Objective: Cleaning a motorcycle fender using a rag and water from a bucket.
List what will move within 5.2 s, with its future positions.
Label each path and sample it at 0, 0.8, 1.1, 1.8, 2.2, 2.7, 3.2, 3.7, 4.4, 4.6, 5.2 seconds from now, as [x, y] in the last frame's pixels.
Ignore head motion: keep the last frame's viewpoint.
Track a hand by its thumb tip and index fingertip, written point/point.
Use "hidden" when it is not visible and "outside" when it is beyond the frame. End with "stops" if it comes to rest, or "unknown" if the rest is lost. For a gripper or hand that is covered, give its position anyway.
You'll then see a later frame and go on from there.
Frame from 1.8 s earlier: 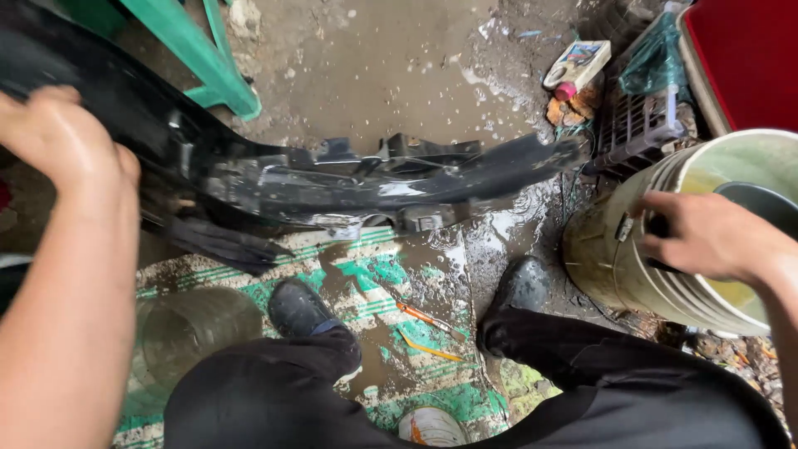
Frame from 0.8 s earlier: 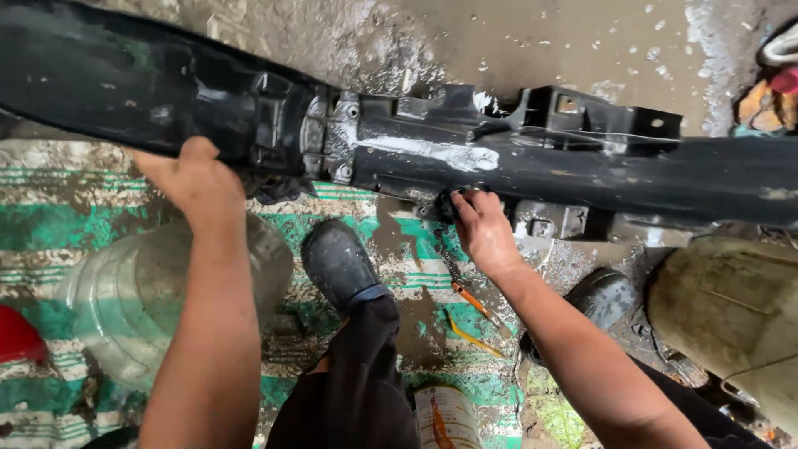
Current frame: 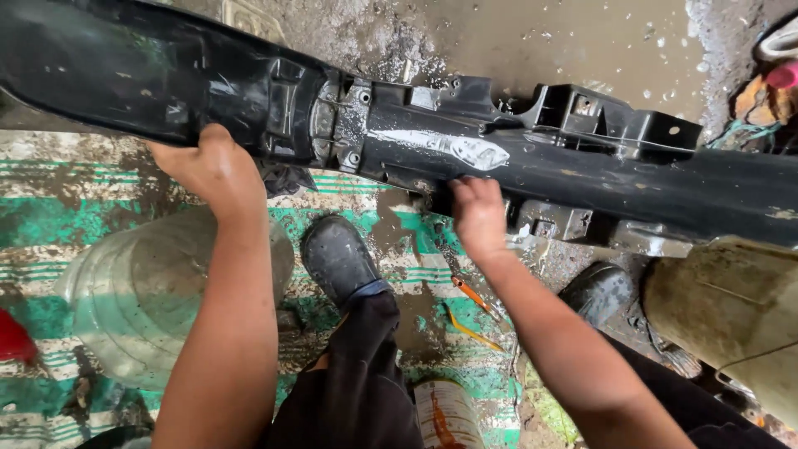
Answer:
black plastic motorcycle fender: [411, 142] [395, 138] [401, 132] [401, 138] [415, 136] [429, 137] [427, 137] [439, 138] [441, 158] [439, 148] [425, 151]
dark wet rag: [451, 197] [435, 159] [475, 151] [424, 149] [433, 148] [448, 140] [448, 119] [507, 124] [502, 183] [412, 168] [429, 174]
left hand: [210, 127]/[146, 101] [233, 147]/[203, 119] [238, 162]/[215, 137] [253, 173]/[225, 140] [250, 160]/[225, 124] [259, 156]/[220, 130] [254, 160]/[210, 138] [251, 163]/[202, 135] [258, 229]/[249, 257] [260, 227]/[246, 240] [273, 228]/[247, 222]
right hand: [470, 201]/[453, 180] [443, 164]/[452, 155] [466, 163]/[478, 156] [412, 174]/[444, 140] [428, 133]/[439, 139] [460, 133]/[469, 134] [460, 115]/[472, 127] [517, 118]/[515, 123] [484, 207]/[479, 191] [423, 198]/[416, 179] [430, 199]/[421, 182]

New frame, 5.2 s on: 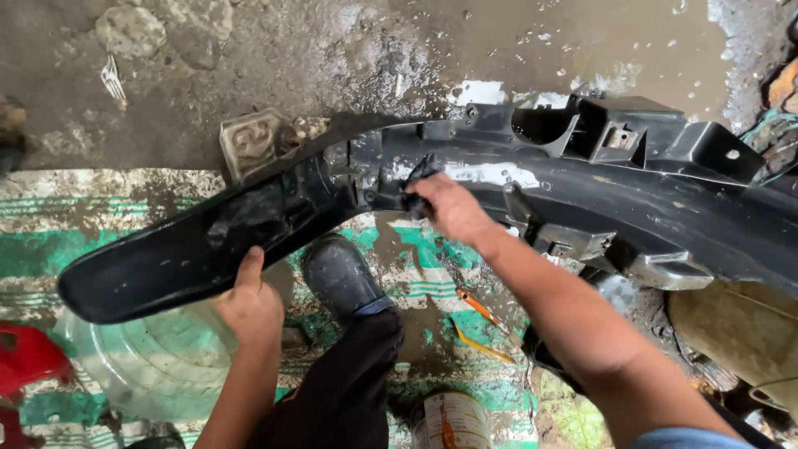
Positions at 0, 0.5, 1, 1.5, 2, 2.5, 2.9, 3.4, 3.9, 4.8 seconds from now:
black plastic motorcycle fender: [411, 165] [394, 165] [397, 167] [397, 165] [399, 163] [395, 158] [399, 165] [393, 166] [398, 164] [391, 164]
dark wet rag: [420, 185] [420, 181] [422, 183] [426, 186] [426, 181] [423, 179] [422, 185] [400, 174] [375, 185] [376, 182]
right hand: [423, 210]/[413, 193] [420, 206]/[432, 187] [417, 208]/[431, 187] [422, 206]/[428, 191] [418, 207]/[430, 188] [418, 208]/[428, 192] [419, 208]/[427, 193] [394, 198]/[413, 172] [379, 208]/[367, 197] [397, 214]/[376, 198]

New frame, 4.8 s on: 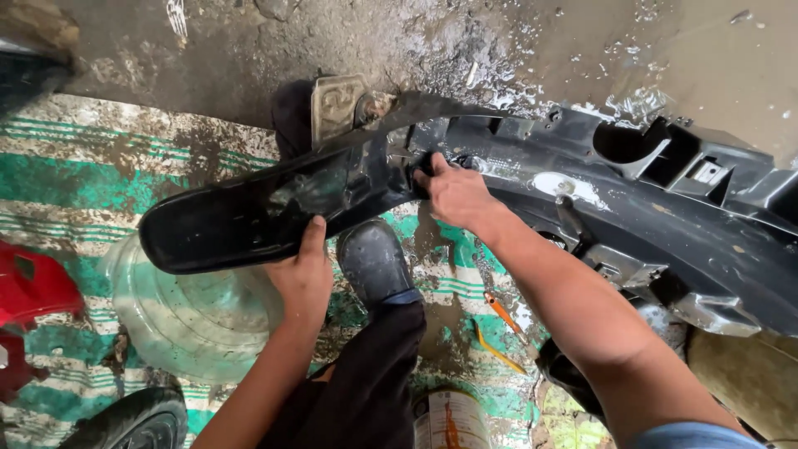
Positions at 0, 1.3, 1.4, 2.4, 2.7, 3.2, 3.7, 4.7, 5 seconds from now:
dark wet rag: [425, 171] [432, 183] [425, 174] [395, 172] [402, 176] [354, 190] [363, 184] [368, 179] [366, 175]
left hand: [318, 228]/[295, 216] [320, 228]/[283, 212] [322, 230]/[283, 213] [316, 223]/[278, 209] [321, 224]/[289, 208] [317, 220]/[289, 204] stops
right hand: [442, 208]/[422, 187] [446, 218]/[419, 204] [440, 200]/[426, 188] [392, 185]/[402, 188] [399, 197]/[408, 188] [371, 197]/[345, 186] [371, 190]/[352, 175] [368, 178]/[356, 171] [366, 178]/[354, 173]

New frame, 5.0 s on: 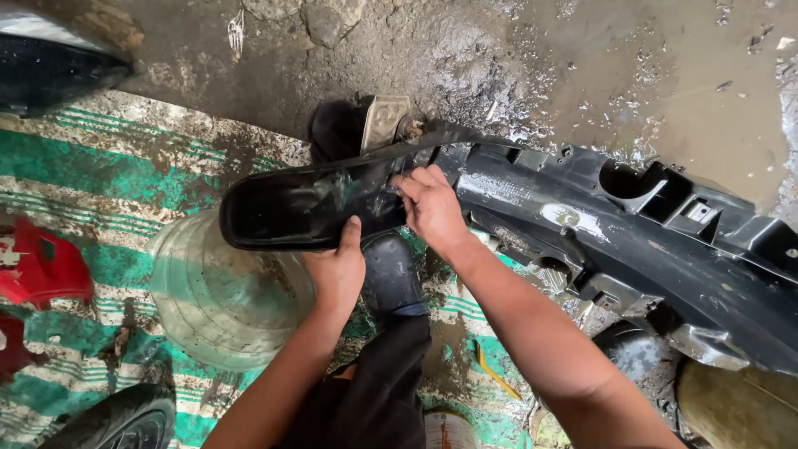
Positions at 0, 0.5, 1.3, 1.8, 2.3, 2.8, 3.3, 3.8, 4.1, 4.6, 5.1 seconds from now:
dark wet rag: [399, 190] [389, 210] [368, 202] [326, 185] [303, 151] [398, 154] [382, 173] [400, 187] [409, 175] [408, 171] [401, 170]
left hand: [350, 223]/[326, 207] [352, 223]/[330, 207] [346, 226]/[332, 206] [359, 197]/[344, 180] [357, 193]/[346, 175] [357, 194]/[341, 174] [355, 195]/[340, 175] [359, 193]/[345, 180] stops
right hand: [398, 192]/[388, 187] [390, 219]/[378, 218] [358, 200]/[353, 195] [356, 193]/[330, 184] [301, 154]/[298, 134] [403, 141]/[404, 128] [388, 163]/[390, 149] [406, 189]/[395, 171] [404, 178]/[396, 172] [408, 163]/[403, 158] [403, 151]/[404, 142]

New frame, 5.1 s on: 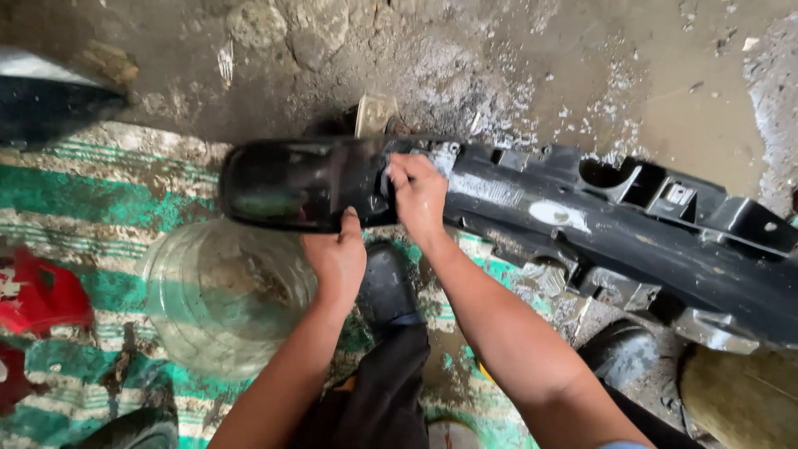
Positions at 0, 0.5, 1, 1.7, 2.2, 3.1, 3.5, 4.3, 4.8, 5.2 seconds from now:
black plastic motorcycle fender: [481, 190] [479, 188] [480, 188] [484, 195] [477, 187] [500, 196] [508, 197] [501, 197] [492, 188] [485, 193]
dark wet rag: [389, 181] [391, 183] [386, 180] [391, 177] [464, 167] [505, 205] [468, 185] [481, 200] [448, 187] [482, 210]
left hand: [348, 206]/[335, 197] [346, 210]/[338, 204] [346, 207]/[334, 200] [345, 206]/[334, 199] [350, 210]/[341, 206] [313, 225]/[272, 150] [288, 200]/[275, 111] [298, 190]/[292, 130] [299, 190]/[293, 134] [302, 210]/[297, 153]
right hand: [390, 162]/[390, 153] [384, 159]/[392, 161] [386, 160]/[384, 157] [401, 157]/[403, 157] [466, 177]/[462, 156] [512, 207]/[519, 198] [473, 197]/[457, 167] [494, 207]/[481, 179] [454, 199]/[439, 164] [486, 228]/[494, 218]

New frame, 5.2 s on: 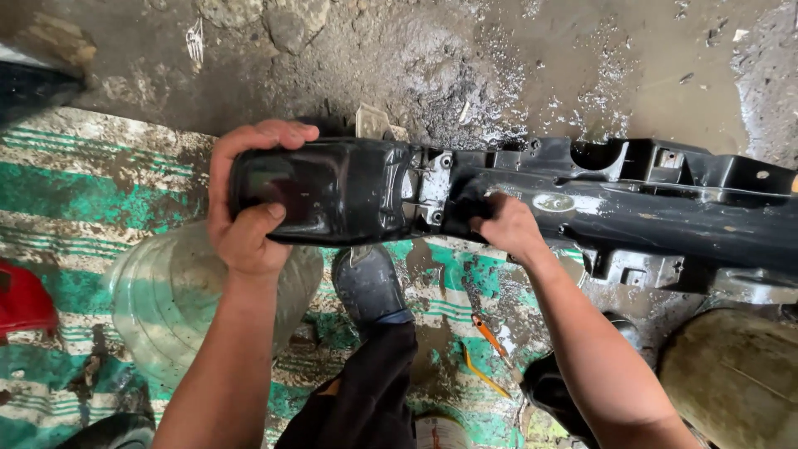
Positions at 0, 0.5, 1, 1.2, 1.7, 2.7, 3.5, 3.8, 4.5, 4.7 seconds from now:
black plastic motorcycle fender: [476, 193] [477, 199] [473, 198] [473, 198] [490, 205] [489, 214] [444, 207] [440, 210] stops
dark wet rag: [471, 207] [497, 202] [497, 202] [497, 202] [497, 202] [497, 202] [497, 202] [497, 202] [497, 202] hidden
yellow toothbrush: [484, 375] [484, 375] [484, 375] [484, 375] [484, 375] [469, 353] [461, 214] [462, 210] [444, 202] [438, 195]
right hand: [475, 225]/[483, 215] [449, 200]/[414, 176] [446, 205]/[418, 176] [439, 205]/[441, 196] [524, 303]/[526, 291] [470, 362]/[472, 350] [449, 202]/[444, 200] [463, 213]/[459, 219] [471, 212]/[461, 217] [464, 200]/[454, 205]

